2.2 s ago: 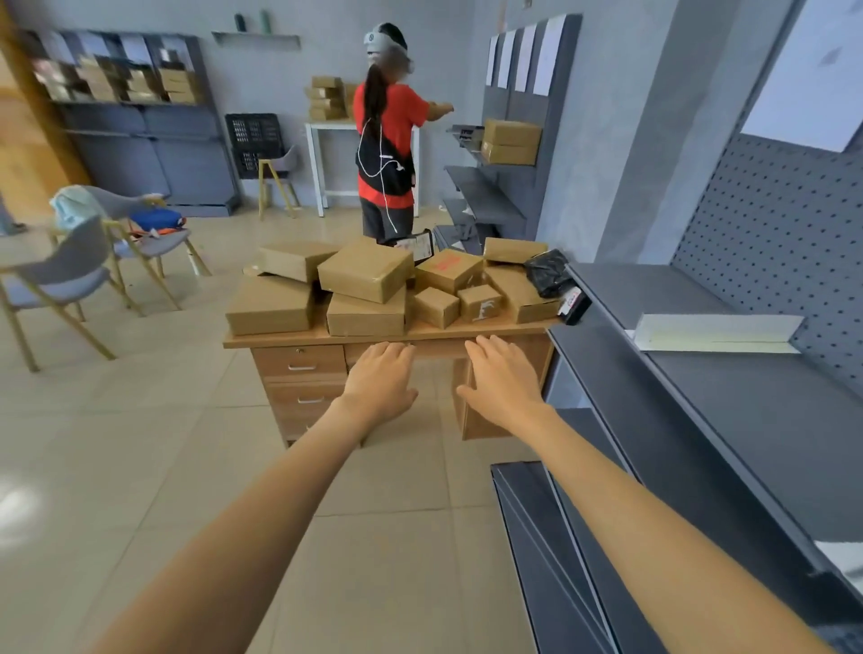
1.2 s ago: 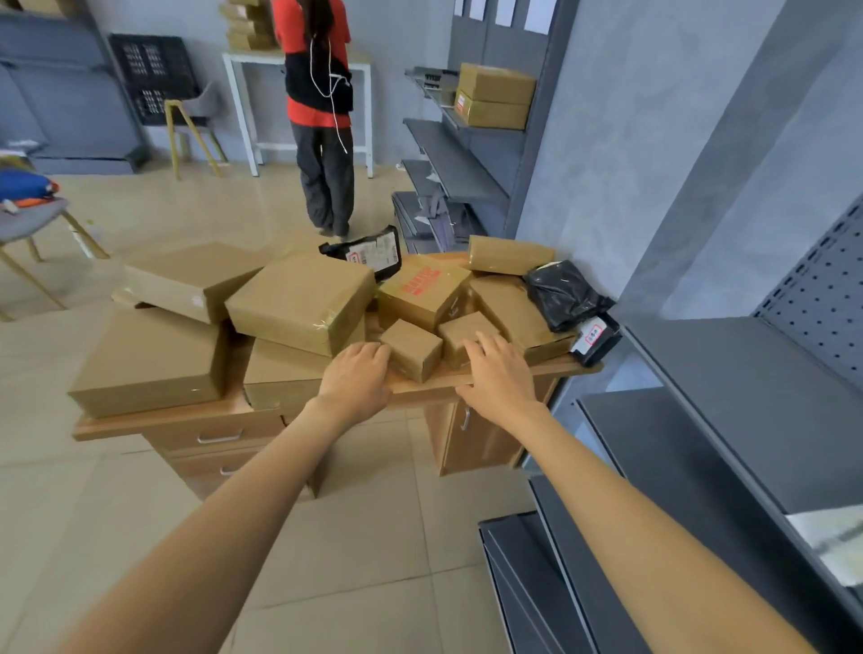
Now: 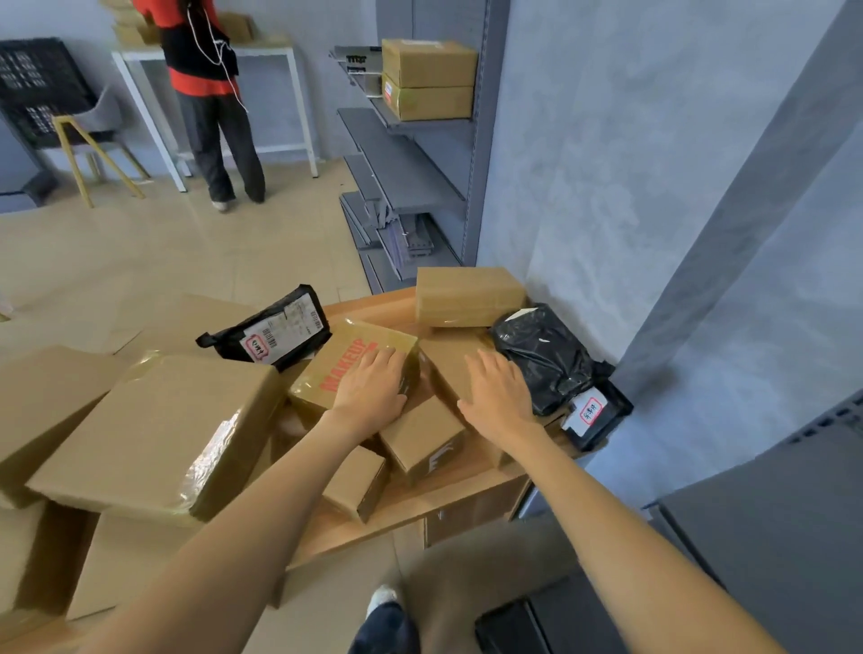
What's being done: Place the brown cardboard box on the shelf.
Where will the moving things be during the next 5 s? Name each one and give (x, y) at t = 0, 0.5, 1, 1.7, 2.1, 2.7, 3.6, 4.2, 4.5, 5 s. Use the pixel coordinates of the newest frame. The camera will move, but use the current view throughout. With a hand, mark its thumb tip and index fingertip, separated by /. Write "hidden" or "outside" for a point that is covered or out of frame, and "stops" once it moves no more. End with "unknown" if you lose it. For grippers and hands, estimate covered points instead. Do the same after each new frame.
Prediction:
brown cardboard box with corner shipping label and 处理中 sticker: (468, 297) (468, 297) (464, 292) (464, 291) (450, 246) (453, 243) (451, 190) (465, 218) (459, 247) (433, 198)
left hand: (404, 392)/(403, 350) (393, 317)/(395, 288) (423, 305)/(410, 282) (438, 297)/(423, 287) (413, 222)/(403, 235) (380, 145)/(376, 182) (405, 152)/(389, 156) (368, 140)/(352, 139) (405, 214)/(400, 218) (371, 191)/(371, 203)
right hand: (456, 393)/(468, 347) (456, 327)/(467, 287) (490, 302)/(511, 272) (486, 299)/(511, 273) (478, 242)/(509, 213) (480, 198)/(509, 162) (530, 146)/(562, 149) (514, 170)/(515, 155) (495, 182)/(495, 165) (471, 184)/(496, 189)

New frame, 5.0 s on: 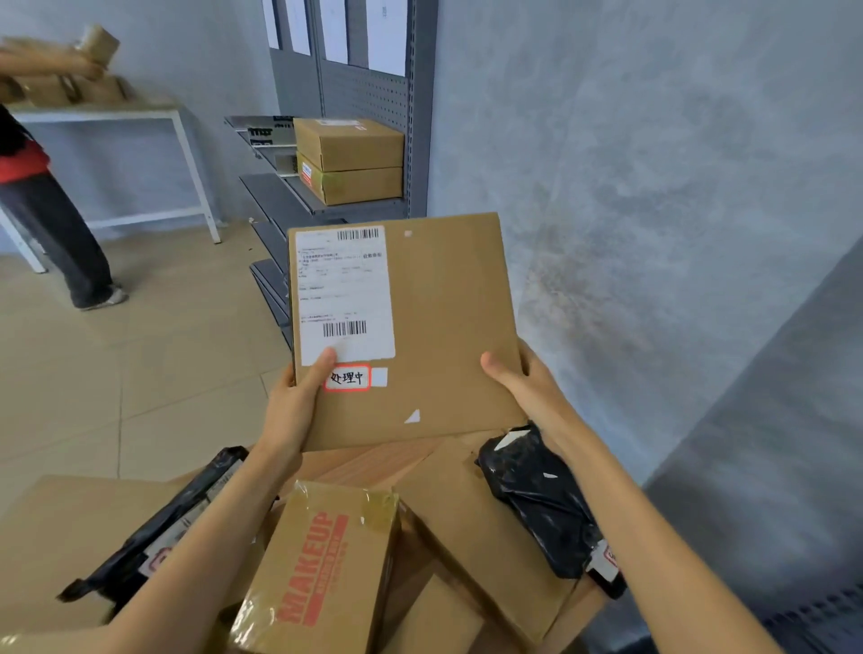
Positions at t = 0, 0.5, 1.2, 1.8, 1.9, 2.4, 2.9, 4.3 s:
brown cardboard box with corner shipping label and 处理中 sticker: (405, 332) (453, 311) outside hidden hidden hidden hidden hidden
left hand: (332, 351)/(328, 356) (358, 326)/(363, 335) (611, 392)/(610, 381) unknown
right hand: (482, 352)/(491, 327) (549, 357)/(546, 345) outside unknown

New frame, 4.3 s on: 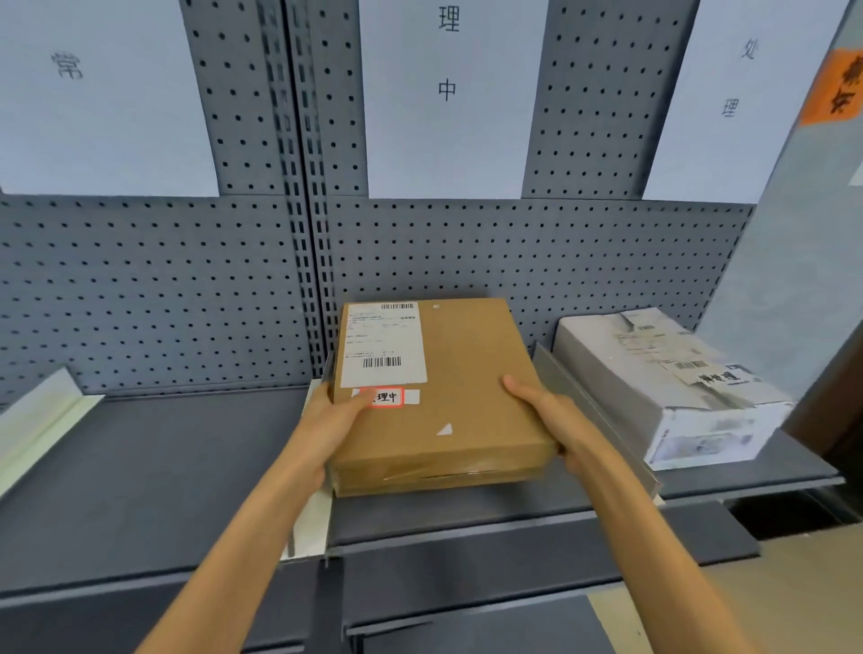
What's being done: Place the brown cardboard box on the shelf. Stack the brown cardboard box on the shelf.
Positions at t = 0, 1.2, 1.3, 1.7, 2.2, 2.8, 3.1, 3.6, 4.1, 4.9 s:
brown cardboard box with corner shipping label and 处理中 sticker: (436, 391) (428, 412) (429, 411) (432, 396) stops
left hand: (377, 383)/(366, 376) (371, 392)/(354, 379) (366, 384)/(345, 369) (298, 366)/(287, 338) outside unknown
right hand: (500, 376)/(506, 393) (482, 382)/(490, 391) (482, 372)/(493, 375) (420, 356)/(442, 305) outside unknown

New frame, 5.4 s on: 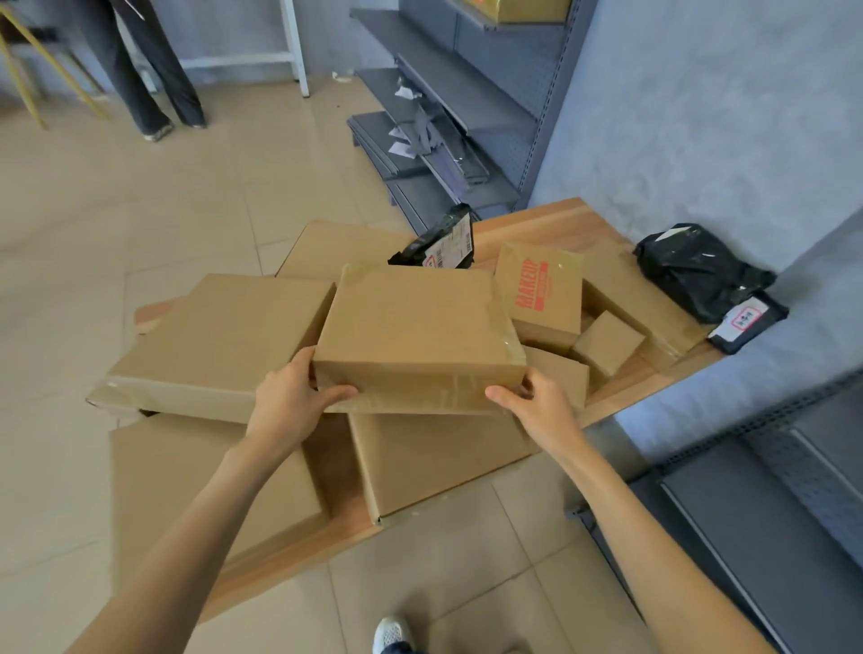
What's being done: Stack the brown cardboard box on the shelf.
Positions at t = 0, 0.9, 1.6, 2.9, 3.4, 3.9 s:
brown cardboard box with central shipping label marked 待处理: (419, 337) (445, 309) (447, 139) outside hidden hidden
left hand: (355, 385)/(327, 354) (381, 313)/(327, 176) (297, 183)/(300, 187) (674, 229)/(637, 211) outside unknown
right hand: (486, 388)/(493, 360) (587, 232)/(589, 273) (548, 306)/(577, 262) outside unknown

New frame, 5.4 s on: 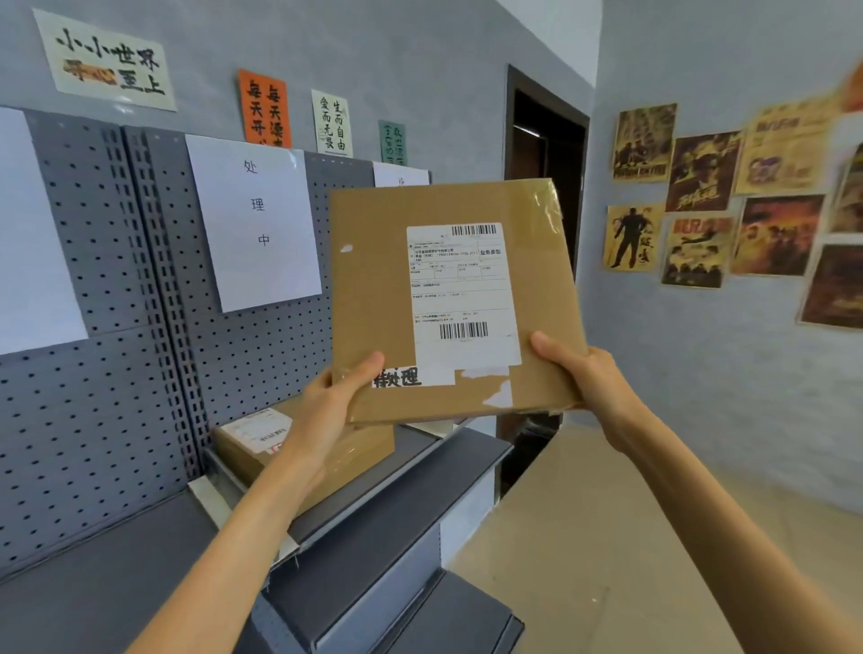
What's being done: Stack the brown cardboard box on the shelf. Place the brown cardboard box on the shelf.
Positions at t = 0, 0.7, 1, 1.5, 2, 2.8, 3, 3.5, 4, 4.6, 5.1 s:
brown cardboard box with central shipping label marked 待处理: (456, 299) (478, 290) (462, 292) (446, 313) (445, 334) (448, 332) (448, 335) (448, 335) hidden hidden hidden
left hand: (381, 359)/(377, 362) (449, 312)/(439, 323) (443, 307)/(427, 320) (428, 321)/(417, 337) (429, 331)/(415, 352) (411, 327)/(391, 341) (409, 327)/(382, 322) (357, 419)/(319, 400) unknown
right hand: (534, 335)/(529, 338) (524, 302)/(522, 312) (500, 294)/(497, 308) (470, 304)/(470, 315) (463, 320)/(462, 335) (457, 315)/(456, 310) (454, 314)/(448, 295) (402, 371)/(382, 329) outside unknown

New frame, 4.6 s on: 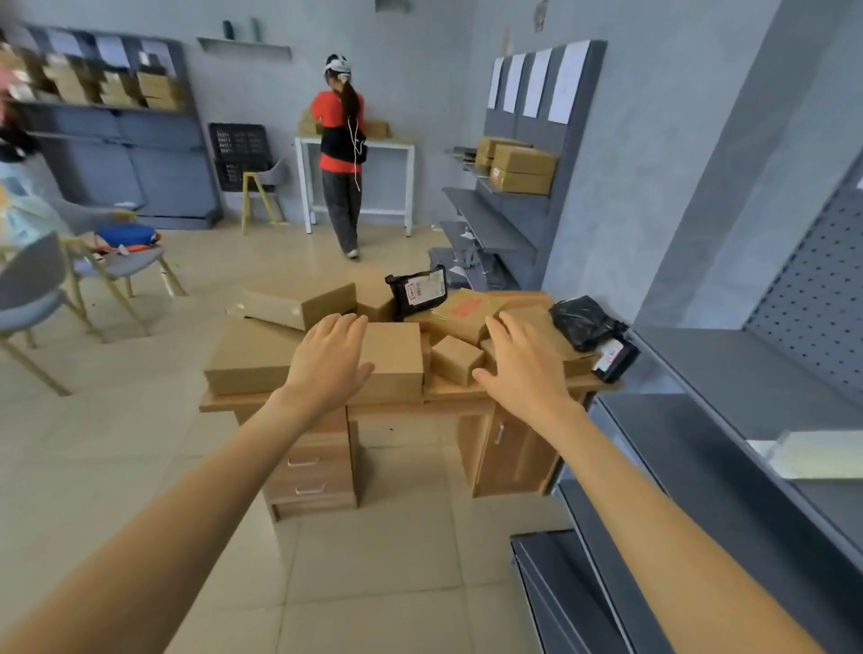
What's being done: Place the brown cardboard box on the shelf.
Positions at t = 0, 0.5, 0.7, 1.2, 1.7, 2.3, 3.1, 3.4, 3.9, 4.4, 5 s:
brown cardboard box with narrow shipping label and 已完成 sticker: (387, 360) (387, 360) (387, 360) (387, 360) (380, 359) (382, 344) (384, 268) (374, 277) (366, 274) (382, 257) (403, 205)
left hand: (376, 362)/(365, 313) (320, 350)/(312, 318) (312, 349)/(307, 325) (322, 364)/(318, 349) (343, 386)/(323, 363) (343, 367)/(338, 350) (342, 232)/(326, 221) (342, 234)/(327, 206) (355, 223)/(339, 195) (359, 191)/(337, 159) (353, 203)/(354, 199)
right hand: (472, 367)/(491, 312) (418, 349)/(424, 312) (404, 352)/(410, 321) (411, 365)/(421, 341) (405, 384)/(424, 366) (404, 365)/(422, 349) (422, 227)/(429, 254) (415, 225)/(427, 251) (385, 249)/(409, 219) (396, 231)/(422, 209) (434, 185)/(440, 198)

